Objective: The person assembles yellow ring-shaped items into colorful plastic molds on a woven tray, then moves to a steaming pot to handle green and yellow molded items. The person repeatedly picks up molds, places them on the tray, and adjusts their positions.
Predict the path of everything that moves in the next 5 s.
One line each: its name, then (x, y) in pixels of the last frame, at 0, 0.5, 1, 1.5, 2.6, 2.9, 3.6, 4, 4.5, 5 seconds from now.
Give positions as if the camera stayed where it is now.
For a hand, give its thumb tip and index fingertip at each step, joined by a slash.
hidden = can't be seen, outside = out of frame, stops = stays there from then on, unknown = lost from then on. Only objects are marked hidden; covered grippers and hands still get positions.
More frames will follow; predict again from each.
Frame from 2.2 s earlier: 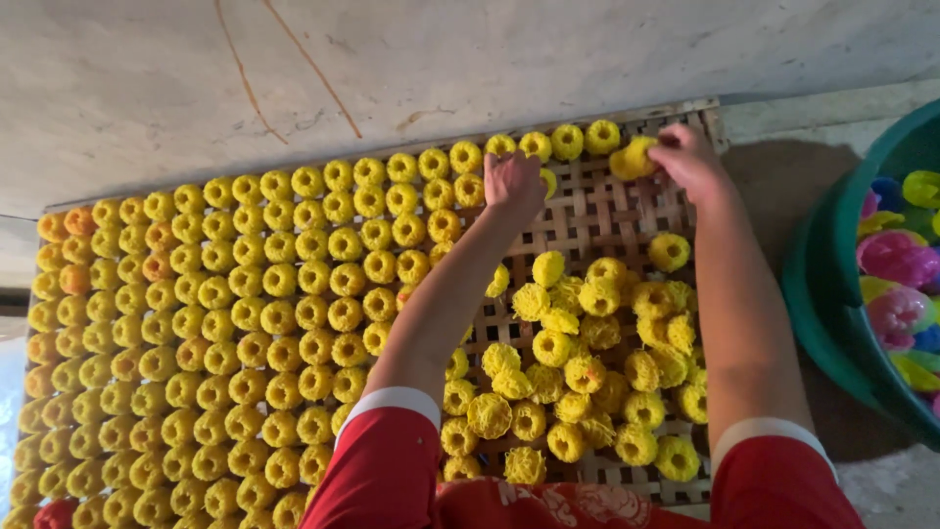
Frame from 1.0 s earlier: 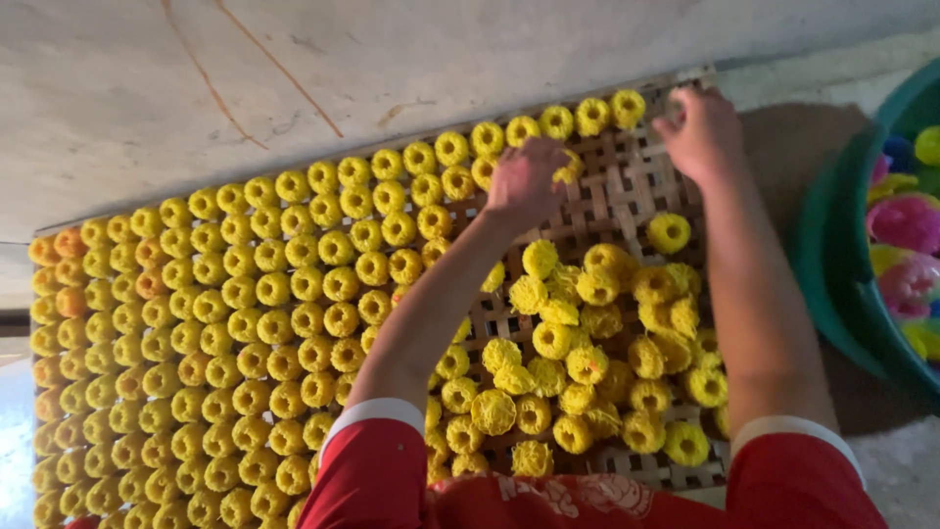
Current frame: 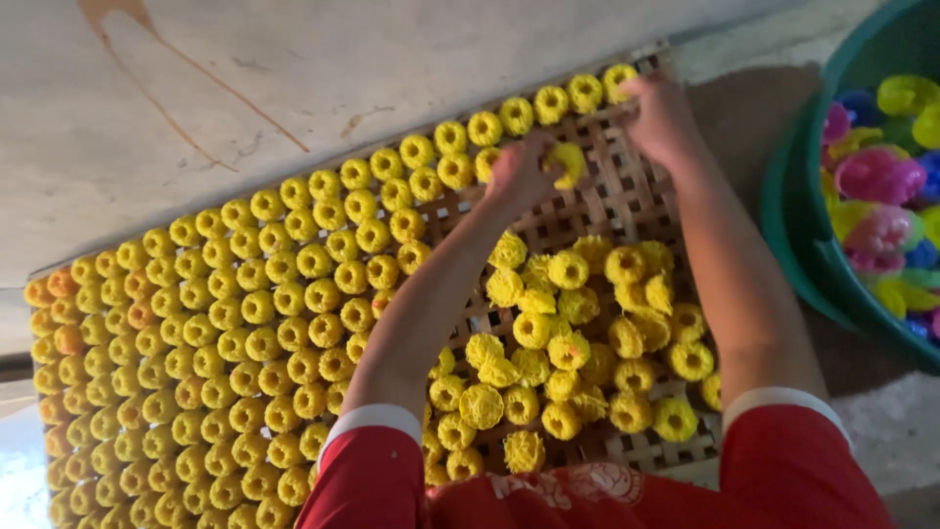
yellow ring-shaped cracker: (620, 84) (582, 93) stops
yellow ring-shaped cracker: (566, 165) (544, 144) (554, 136) stops
yellow ring-shaped cracker: (626, 266) (623, 230) (647, 55) (613, 87) stops
yellow ring-shaped cracker: hidden (628, 249) (672, 47) (647, 75) stops
yellow ring-shaped cracker: hidden hidden hidden hidden hidden hidden hidden (573, 248) (669, 98) (658, 106)
yellow ring-shaped cracker: hidden hidden hidden hidden (562, 259) (608, 173) (629, 106) (632, 117) stops
yellow ring-shaped cracker: hidden hidden hidden hidden hidden hidden hidden (500, 253) (468, 209) (478, 213)
left hand: (564, 172)/(554, 151) (554, 141)/(537, 130) (547, 134)/(542, 116) (573, 206)/(578, 193) (556, 132)/(534, 118) (519, 135)/(512, 121) (532, 155)/(524, 145) (491, 255)/(504, 234) (469, 222)/(466, 199) (477, 208)/(464, 194)
right hand: (618, 128)/(622, 109) (629, 219)/(621, 194) (657, 44)/(674, 34) (638, 238)/(650, 224) (584, 270)/(573, 226) (607, 185)/(613, 158) (630, 102)/(642, 87) (573, 242)/(565, 226) (674, 85)/(690, 71) (559, 221)/(553, 212)

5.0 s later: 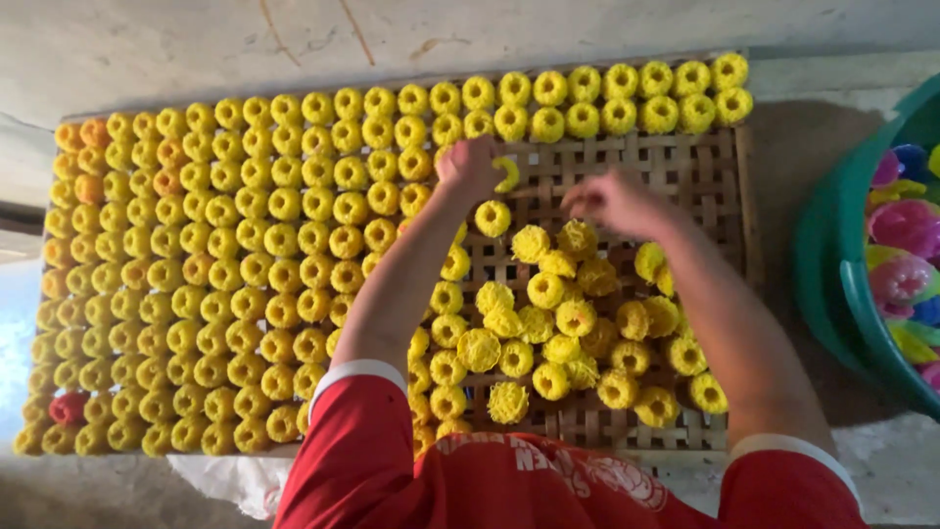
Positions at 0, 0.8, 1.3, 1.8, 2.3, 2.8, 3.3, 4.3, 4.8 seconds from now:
yellow ring-shaped cracker: (504, 175) (491, 159) (489, 158) (489, 158) (489, 158) hidden hidden hidden hidden
yellow ring-shaped cracker: (577, 238) (523, 153) (522, 151) (522, 151) (522, 151) hidden hidden hidden hidden
yellow ring-shaped cracker: (492, 217) (492, 217) (500, 220) (495, 195) (488, 180) (488, 180) (488, 180) hidden hidden
yellow ring-shaped cracker: (530, 244) (530, 244) (545, 237) (528, 188) (521, 172) (521, 172) (521, 172) hidden hidden
yellow ring-shaped cracker: hidden hidden hidden hidden (601, 219) (585, 142) (585, 122) hidden hidden
yellow ring-shaped cracker: hidden hidden hidden (513, 301) (509, 287) (530, 210) (551, 130) hidden hidden
yellow ring-shaped cracker: hidden hidden hidden hidden hidden hidden (604, 240) (616, 146) (608, 133)
left hand: (502, 171)/(492, 154) (493, 155)/(480, 144) (505, 214)/(497, 194) (496, 190)/(487, 176) (513, 291)/(516, 267) (551, 153)/(560, 132) (591, 247)/(593, 224) (612, 137)/(608, 117) (592, 188)/(591, 170)
right hand: (585, 198)/(580, 189) (530, 145)/(542, 135) (541, 246)/(546, 221) (530, 184)/(540, 171) (598, 221)/(610, 196) (587, 131)/(604, 126) (637, 176)/(634, 167) (661, 120)/(671, 107) (632, 202)/(646, 179)

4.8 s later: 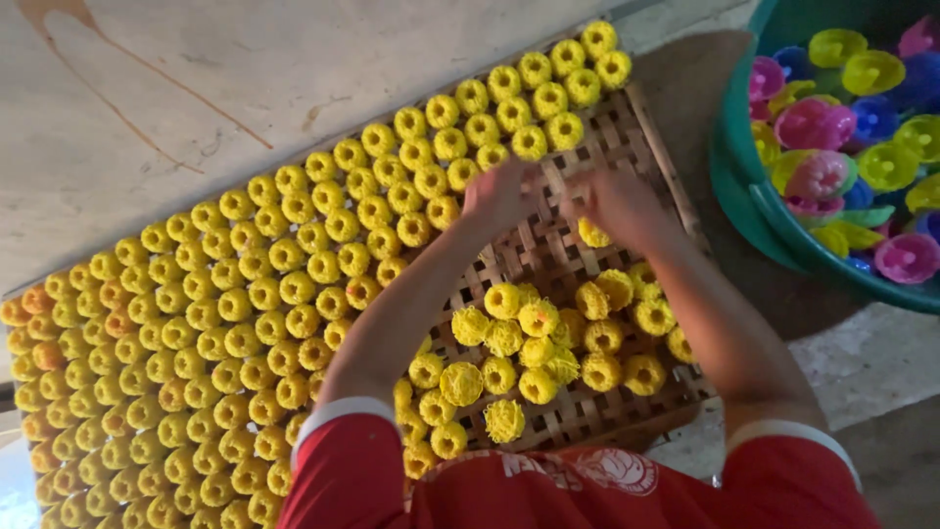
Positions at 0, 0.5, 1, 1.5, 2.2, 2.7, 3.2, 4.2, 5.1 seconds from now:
yellow ring-shaped cracker: (595, 229) (617, 112) (614, 126) stops
yellow ring-shaped cracker: hidden (514, 274) (610, 102) (639, 107) (656, 120) stops
yellow ring-shaped cracker: hidden hidden hidden hidden (590, 282) (532, 181) (532, 175) hidden hidden
yellow ring-shaped cracker: hidden hidden hidden hidden (551, 301) (504, 191) (499, 188) hidden hidden
yellow ring-shaped cracker: hidden hidden hidden hidden hidden hidden hidden (622, 281) (662, 191)
left hand: (532, 197)/(527, 180) (513, 272)/(515, 247) (597, 101)/(587, 96) (590, 165)/(594, 122) (560, 304)/(558, 279) (492, 187)/(491, 162) (532, 284)/(529, 262) (559, 168)/(550, 156) (626, 217)/(623, 191)
right hand: (571, 202)/(580, 176) (623, 104)/(639, 86) (611, 101)/(608, 80) (634, 91)/(650, 77) (599, 287)/(599, 260) (531, 169)/(543, 156) (564, 282)/(567, 257) (597, 152)/(610, 143) (661, 196)/(677, 169)

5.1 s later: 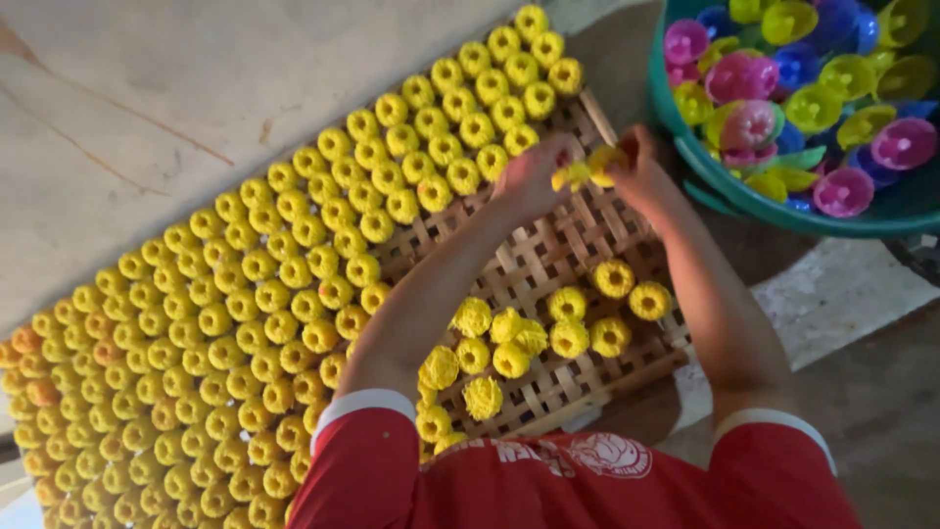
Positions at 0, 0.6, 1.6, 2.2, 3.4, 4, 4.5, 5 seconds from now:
yellow ring-shaped cracker: (605, 165) (580, 124) (592, 156) stops
yellow ring-shaped cracker: (570, 176) (564, 140) (531, 205) stops
yellow ring-shaped cracker: hidden hidden (476, 309) (462, 220) (416, 261) stops
yellow ring-shaped cracker: hidden hidden (463, 301) (436, 257) (385, 277) stops
yellow ring-shaped cracker: hidden hidden (506, 338) (506, 338) (495, 231) (435, 265) stops
yellow ring-shaped cracker: (438, 367) (438, 367) (438, 367) (438, 367) (449, 333) (464, 317) (485, 299) (492, 323)
yellow plastic mold: hidden hidden hidden hidden (456, 325) (466, 309) (715, 162) hidden
left hand: (567, 195)/(562, 170) (543, 172)/(552, 143) (469, 293)/(464, 261) (447, 243)/(435, 233) (458, 335)/(446, 306) (430, 331)/(426, 295) (479, 391)/(479, 362) (483, 392)/(476, 356)
right hand: (607, 170)/(620, 140) (584, 119)/(598, 105) (526, 280)/(509, 269) (491, 196)/(497, 184) (499, 227)/(502, 217) (468, 318)/(458, 289) (715, 186)/(718, 168) (500, 311)/(504, 290)

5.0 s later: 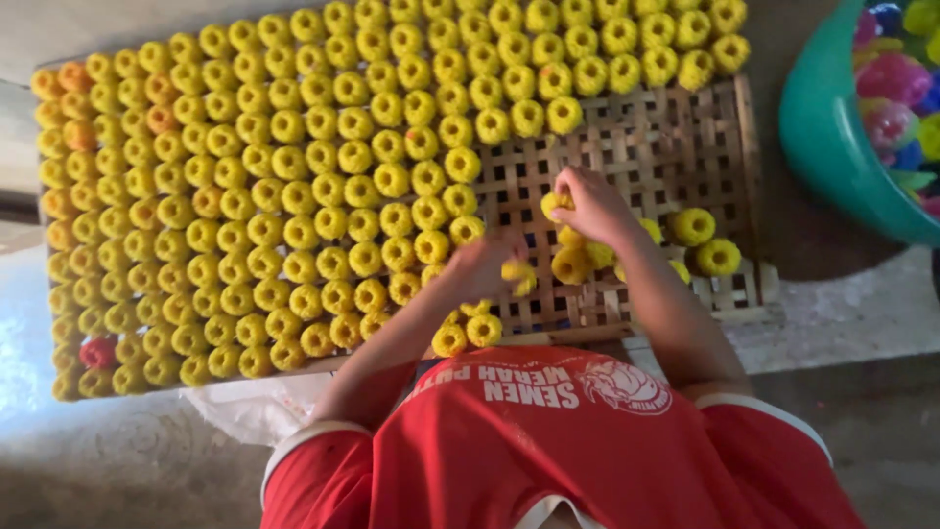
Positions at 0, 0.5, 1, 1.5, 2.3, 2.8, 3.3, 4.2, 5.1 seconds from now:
yellow ring-shaped cracker: (557, 206) (535, 144) (528, 138) (528, 138) (528, 138) (528, 138) (528, 138) hidden hidden
yellow ring-shaped cracker: (519, 275) (495, 154) (495, 149) (495, 149) (495, 149) (495, 149) (495, 149) hidden hidden
yellow ring-shaped cracker: hidden (578, 224) (573, 227) (575, 180) (538, 172) (538, 172) (538, 172) (538, 172) hidden
yellow ring-shaped cracker: (570, 266) (570, 266) (570, 266) (541, 238) (506, 181) (506, 181) (506, 181) (506, 181) hidden
yellow ring-shaped cracker: hidden hidden (594, 247) (594, 247) (592, 236) (524, 225) (511, 219) (522, 202) hidden
yellow ring-shaped cracker: hidden hidden hidden hidden (640, 215) (612, 194) (545, 209) (556, 203) (556, 203)
yellow ring-shaped cracker: hidden hidden hidden hidden (638, 245) (638, 245) (638, 245) (539, 244) (530, 254)
yellow ring-shaped cracker: (676, 273) (676, 273) (676, 273) (676, 273) (676, 273) (676, 273) (676, 273) (576, 235) (560, 247)
yellow ring-shaped cracker: (692, 226) (692, 226) (692, 226) (692, 226) (692, 226) (692, 226) (692, 226) (692, 226) (622, 268)
left hand: (522, 277)/(521, 243) (499, 153)/(489, 141) (526, 229)/(527, 200) (544, 244)/(536, 226) (564, 247)/(578, 220) (534, 233)/(523, 206) (511, 215)/(505, 199) (544, 242)/(537, 218) (504, 276)/(506, 262)
right hand: (553, 206)/(563, 187) (543, 142)/(554, 137) (579, 220)/(561, 208) (575, 183)/(578, 160) (648, 207)/(640, 180) (618, 198)/(622, 182) (565, 205)/(572, 190) (590, 230)/(598, 213) (637, 260)/(641, 246)

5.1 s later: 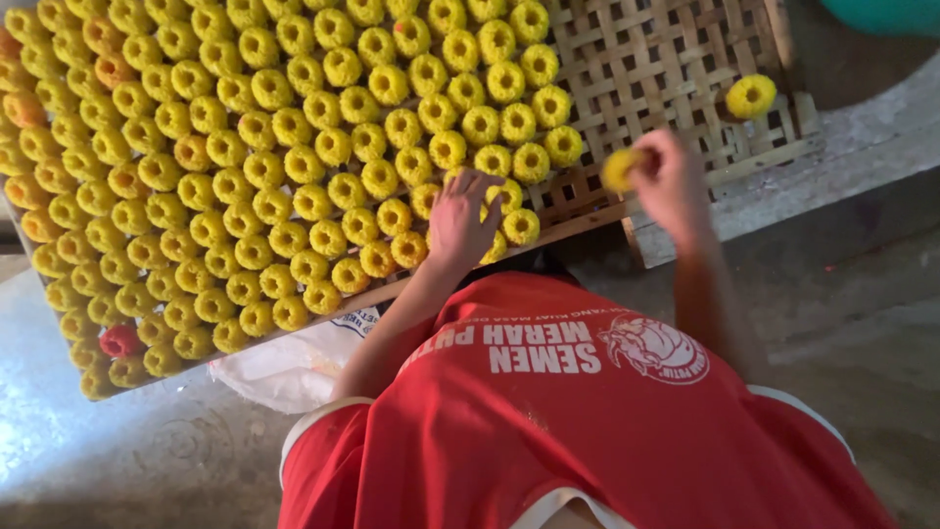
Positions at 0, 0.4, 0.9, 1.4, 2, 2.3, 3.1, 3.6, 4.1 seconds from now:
yellow ring-shaped cracker: (624, 169) (536, 205) (537, 210) (534, 225) (527, 231) (527, 231) hidden hidden hidden
yellow ring-shaped cracker: (750, 97) (750, 97) (664, 140) (562, 209) (562, 209) (562, 209) hidden hidden hidden
left hand: (499, 198)/(499, 183) (505, 218)/(509, 202) (535, 230)/(537, 215) (530, 236)/(533, 214) (411, 267)/(408, 250) (500, 259)/(505, 243) (906, 265)/outside outside outside
right hand: (636, 165)/(640, 149) (663, 135)/(662, 113) (672, 140)/(688, 122) (577, 173)/(583, 162) (615, 171)/(614, 159) (607, 233)/(620, 196) (835, 319)/(835, 302) outside outside

